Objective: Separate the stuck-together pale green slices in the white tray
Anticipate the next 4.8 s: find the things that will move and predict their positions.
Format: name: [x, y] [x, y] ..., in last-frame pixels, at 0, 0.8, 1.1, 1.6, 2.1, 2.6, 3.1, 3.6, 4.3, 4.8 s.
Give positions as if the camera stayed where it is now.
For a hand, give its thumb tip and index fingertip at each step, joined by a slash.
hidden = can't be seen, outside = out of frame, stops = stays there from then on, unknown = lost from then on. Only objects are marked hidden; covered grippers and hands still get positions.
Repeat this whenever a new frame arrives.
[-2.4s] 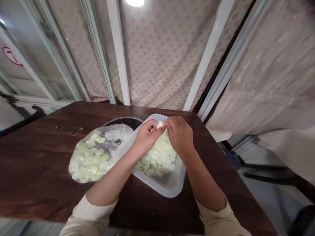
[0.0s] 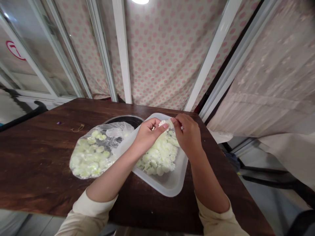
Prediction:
stack of pale green slices: [163, 124] [165, 124] [164, 123] [165, 124] [165, 125] [163, 125] [163, 125] [165, 125] [155, 128] [154, 129]
left hand: [167, 124]/[160, 131] [169, 125]/[159, 132] [169, 123]/[162, 131] [170, 126]/[160, 132] [171, 125]/[158, 132] [169, 124]/[159, 132] [169, 124]/[157, 132] [169, 124]/[161, 132] [169, 123]/[159, 133] [156, 114]/[161, 121]
right hand: [174, 119]/[175, 126] [170, 121]/[172, 127] [176, 118]/[177, 124] [170, 121]/[171, 127] [171, 120]/[171, 126] [171, 121]/[170, 128] [169, 124]/[165, 130] [175, 118]/[180, 127] [174, 118]/[174, 121] [173, 119]/[177, 124]

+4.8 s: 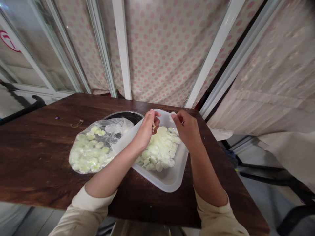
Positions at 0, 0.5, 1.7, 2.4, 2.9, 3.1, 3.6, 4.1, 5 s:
stack of pale green slices: [154, 126] [161, 121] [162, 120] [158, 123] [159, 120] [158, 120] [162, 122] stops
left hand: [156, 110]/[160, 117] [155, 120]/[158, 111] [167, 121]/[163, 126] [167, 120]/[160, 126] [166, 116]/[163, 124] [164, 115]/[160, 125] [163, 119]/[161, 124] [165, 120]/[164, 128] [165, 120]/[162, 126]
right hand: [173, 116]/[177, 121] [160, 123]/[159, 115] [168, 118]/[170, 125] [169, 117]/[171, 126] [178, 112]/[178, 120] [177, 111]/[180, 123] [176, 113]/[174, 120] [173, 115]/[167, 121] [168, 118]/[169, 125]

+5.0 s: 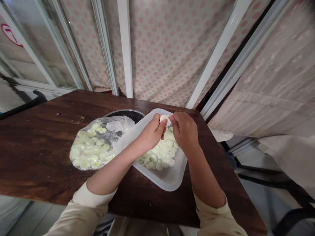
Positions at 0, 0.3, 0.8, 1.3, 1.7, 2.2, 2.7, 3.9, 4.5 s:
right hand: [171, 117]/[172, 124] [173, 116]/[175, 125] [177, 114]/[175, 123] [172, 115]/[173, 120] [172, 115]/[171, 121] [170, 118]/[172, 124] [180, 113]/[180, 118] [172, 116]/[170, 123] [171, 117]/[169, 123]

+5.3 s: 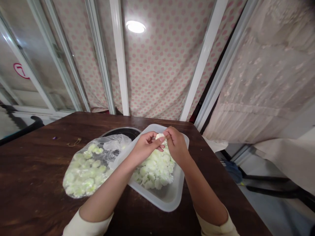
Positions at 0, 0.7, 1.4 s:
left hand: [166, 139]/[162, 141] [161, 136]/[150, 140] [160, 133]/[161, 137]

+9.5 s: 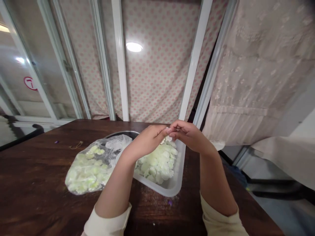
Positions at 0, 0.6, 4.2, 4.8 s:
stack of pale green slices: [168, 136] [157, 130] [157, 126] [158, 130]
left hand: [171, 130]/[166, 141] [159, 128]/[154, 134] [161, 127]/[160, 121] [163, 132]/[160, 126]
right hand: [170, 134]/[171, 133] [165, 130]/[168, 133] [167, 138]/[174, 147] unknown

